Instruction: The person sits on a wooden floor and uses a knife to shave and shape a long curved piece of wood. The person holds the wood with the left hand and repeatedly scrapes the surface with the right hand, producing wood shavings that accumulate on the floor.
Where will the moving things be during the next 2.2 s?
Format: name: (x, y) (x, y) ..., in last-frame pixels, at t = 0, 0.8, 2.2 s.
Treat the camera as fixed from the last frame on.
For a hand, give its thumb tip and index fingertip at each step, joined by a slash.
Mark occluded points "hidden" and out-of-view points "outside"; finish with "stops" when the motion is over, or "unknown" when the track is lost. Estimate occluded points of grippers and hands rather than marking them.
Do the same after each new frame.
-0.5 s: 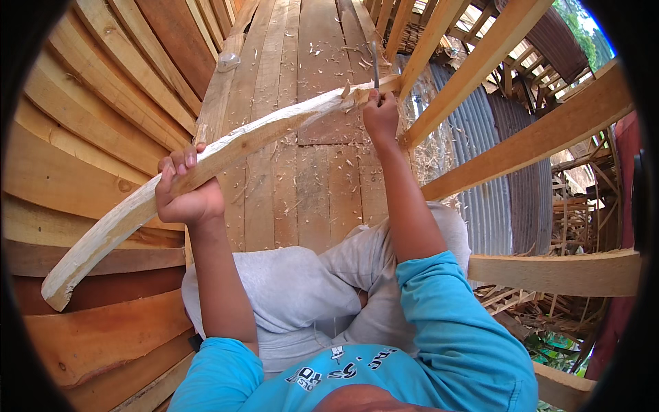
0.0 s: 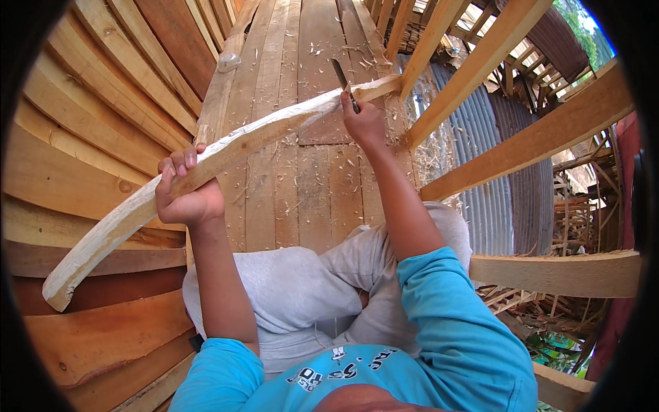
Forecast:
knife with dark handle: (344, 83) (317, 110) (366, 102)
left hand: (165, 170)/(171, 178) (164, 173)/(169, 179) (160, 194)/(160, 192)
right hand: (342, 94)/(352, 117) (326, 112)/(354, 135) (347, 94)/(346, 105)

